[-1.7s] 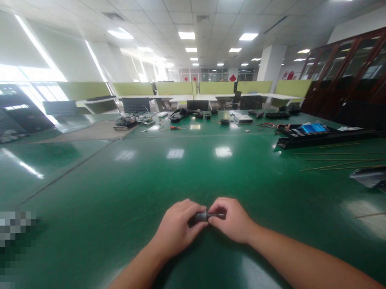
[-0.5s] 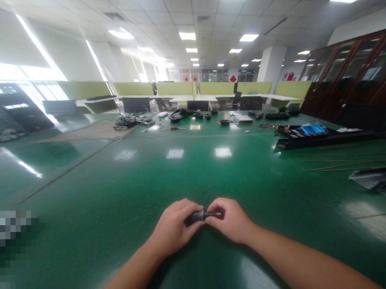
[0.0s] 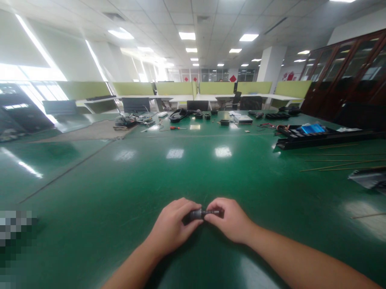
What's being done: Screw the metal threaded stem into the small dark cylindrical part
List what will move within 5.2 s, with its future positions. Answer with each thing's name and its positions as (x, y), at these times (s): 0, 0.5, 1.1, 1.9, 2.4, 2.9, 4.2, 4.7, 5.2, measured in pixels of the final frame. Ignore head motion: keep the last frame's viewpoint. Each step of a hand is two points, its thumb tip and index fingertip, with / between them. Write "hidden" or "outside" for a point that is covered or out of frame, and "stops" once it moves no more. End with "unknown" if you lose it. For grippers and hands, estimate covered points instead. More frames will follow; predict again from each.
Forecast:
small dark cylindrical part: (195, 214) (194, 213) (192, 211) (191, 211) (190, 209) (189, 210) (130, 202) hidden hidden
metal threaded stem: (211, 212) (210, 211) (208, 209) (207, 208) (207, 208) (206, 207) hidden hidden (201, 232)
left hand: (199, 219)/(201, 211) (198, 217)/(200, 210) (196, 216)/(198, 207) (194, 215)/(197, 206) (194, 215)/(196, 205) (193, 214)/(196, 204) (144, 205)/(136, 196) unknown
right hand: (206, 218)/(207, 216) (208, 216)/(208, 215) (209, 213)/(210, 212) (210, 211)/(210, 212) (211, 211)/(211, 212) (211, 211)/(212, 211) (209, 204)/(210, 210) (202, 219)/(203, 215) (200, 247)/(194, 235)

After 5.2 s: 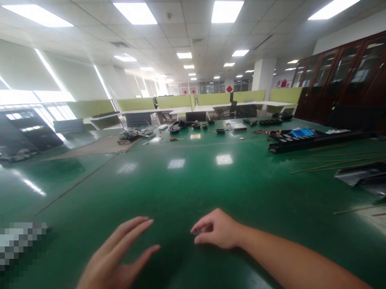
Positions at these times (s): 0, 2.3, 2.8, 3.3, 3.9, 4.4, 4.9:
small dark cylindrical part: hidden hidden hidden (137, 207) (186, 217) stops
right hand: (194, 245)/(190, 236) (195, 246)/(190, 237) (195, 246)/(190, 237) (201, 224)/(197, 216) (205, 223)/(201, 206) (204, 225)/(199, 215) (204, 225)/(198, 217)

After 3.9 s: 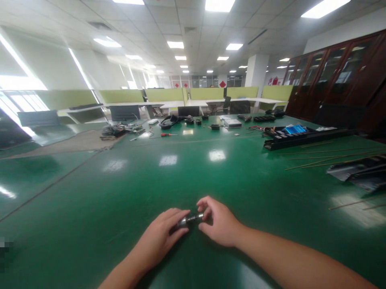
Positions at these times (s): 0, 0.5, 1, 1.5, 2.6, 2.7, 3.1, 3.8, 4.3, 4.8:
small dark cylindrical part: (181, 222) (185, 222) (184, 223) (186, 225) (188, 224) (188, 225) (189, 224) (188, 224) (188, 222) (187, 220)
metal threaded stem: (195, 218) (202, 221) (200, 221) (202, 222) (205, 221) (204, 222) (205, 221) (205, 221) (203, 218) (203, 218)
right hand: (202, 227)/(198, 208) (201, 230)/(195, 219) (201, 230)/(194, 221) (202, 231)/(195, 224) (201, 228)/(196, 225) stops

